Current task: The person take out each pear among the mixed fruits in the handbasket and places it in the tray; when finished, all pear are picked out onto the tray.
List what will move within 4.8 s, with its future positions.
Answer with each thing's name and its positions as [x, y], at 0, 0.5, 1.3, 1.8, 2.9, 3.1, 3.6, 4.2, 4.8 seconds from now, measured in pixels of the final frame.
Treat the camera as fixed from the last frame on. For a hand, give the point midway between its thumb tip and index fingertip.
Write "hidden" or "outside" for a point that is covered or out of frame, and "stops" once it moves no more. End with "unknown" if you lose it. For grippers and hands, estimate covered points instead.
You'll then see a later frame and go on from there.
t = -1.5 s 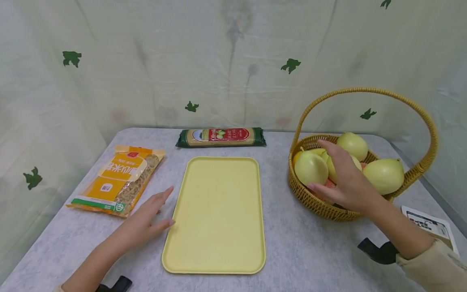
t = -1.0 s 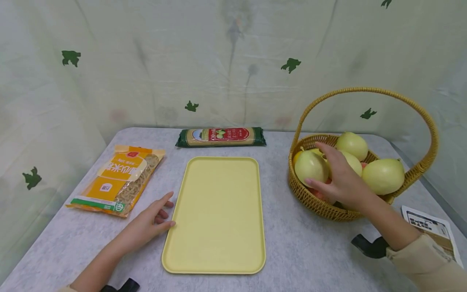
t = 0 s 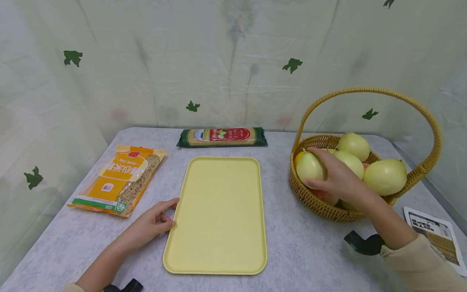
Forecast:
pale green pear: [312, 169] [303, 167] [230, 161] [220, 165] [218, 162] stops
right hand: [298, 164] [290, 165] [221, 157] [212, 161] [244, 154] [272, 156] [315, 157] [325, 158] [328, 157]

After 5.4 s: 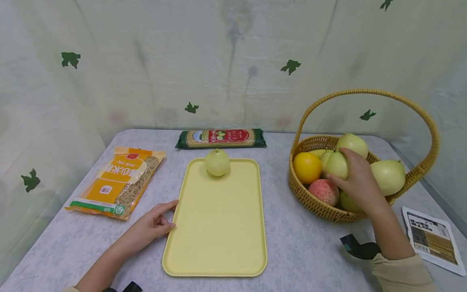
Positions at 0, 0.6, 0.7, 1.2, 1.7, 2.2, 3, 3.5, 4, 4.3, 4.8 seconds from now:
pale green pear: [339, 167] [338, 166] [337, 165] [300, 161] [248, 156] [242, 164] stops
right hand: [327, 161] [325, 160] [325, 160] [290, 156] [238, 151] [232, 158] [235, 152] [285, 168] [343, 163] [356, 160] [365, 158]

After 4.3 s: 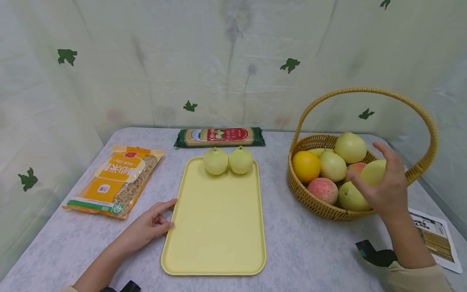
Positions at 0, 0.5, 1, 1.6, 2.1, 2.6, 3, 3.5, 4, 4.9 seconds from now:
pale green pear: [378, 174] [378, 174] [380, 175] [379, 175] [374, 174] [371, 175] [371, 175] [367, 175] [301, 169] [220, 186]
right hand: [356, 159] [364, 156] [367, 154] [371, 155] [368, 156] [360, 162] [359, 163] [356, 166] [291, 167] [211, 182]

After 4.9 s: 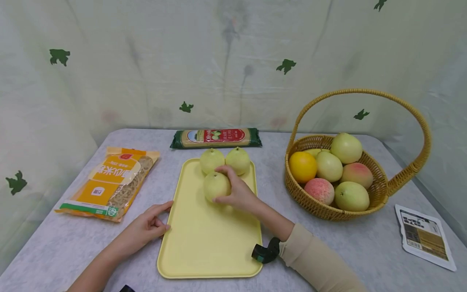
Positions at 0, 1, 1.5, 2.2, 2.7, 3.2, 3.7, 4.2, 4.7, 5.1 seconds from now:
pale green pear: [346, 148] [346, 148] [346, 148] [346, 148] [346, 148] [346, 148] [346, 148] [346, 148] [347, 144] [335, 138]
right hand: [208, 184] [236, 175] [304, 151] [328, 128] [333, 128] [335, 132] [338, 137] [337, 139] [339, 135] [326, 131]

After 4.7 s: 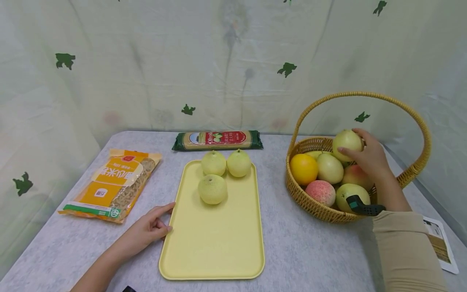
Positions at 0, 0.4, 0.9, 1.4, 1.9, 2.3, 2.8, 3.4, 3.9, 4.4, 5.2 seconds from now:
pale green pear: [347, 146] [335, 140] [294, 156] [251, 186] [244, 188] stops
right hand: [339, 137] [326, 133] [287, 153] [244, 182] [237, 185] [236, 182] [276, 180] [328, 189] [337, 187] [338, 191] [334, 193]

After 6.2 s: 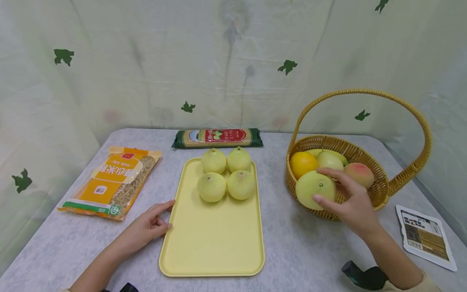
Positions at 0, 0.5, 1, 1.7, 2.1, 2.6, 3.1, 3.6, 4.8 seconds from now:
pale green pear: [315, 190] [242, 213] [225, 217] [216, 221] stops
right hand: [308, 184] [233, 204] [214, 208] [208, 216] [213, 210] [273, 170] [306, 151] [317, 150] [318, 161]

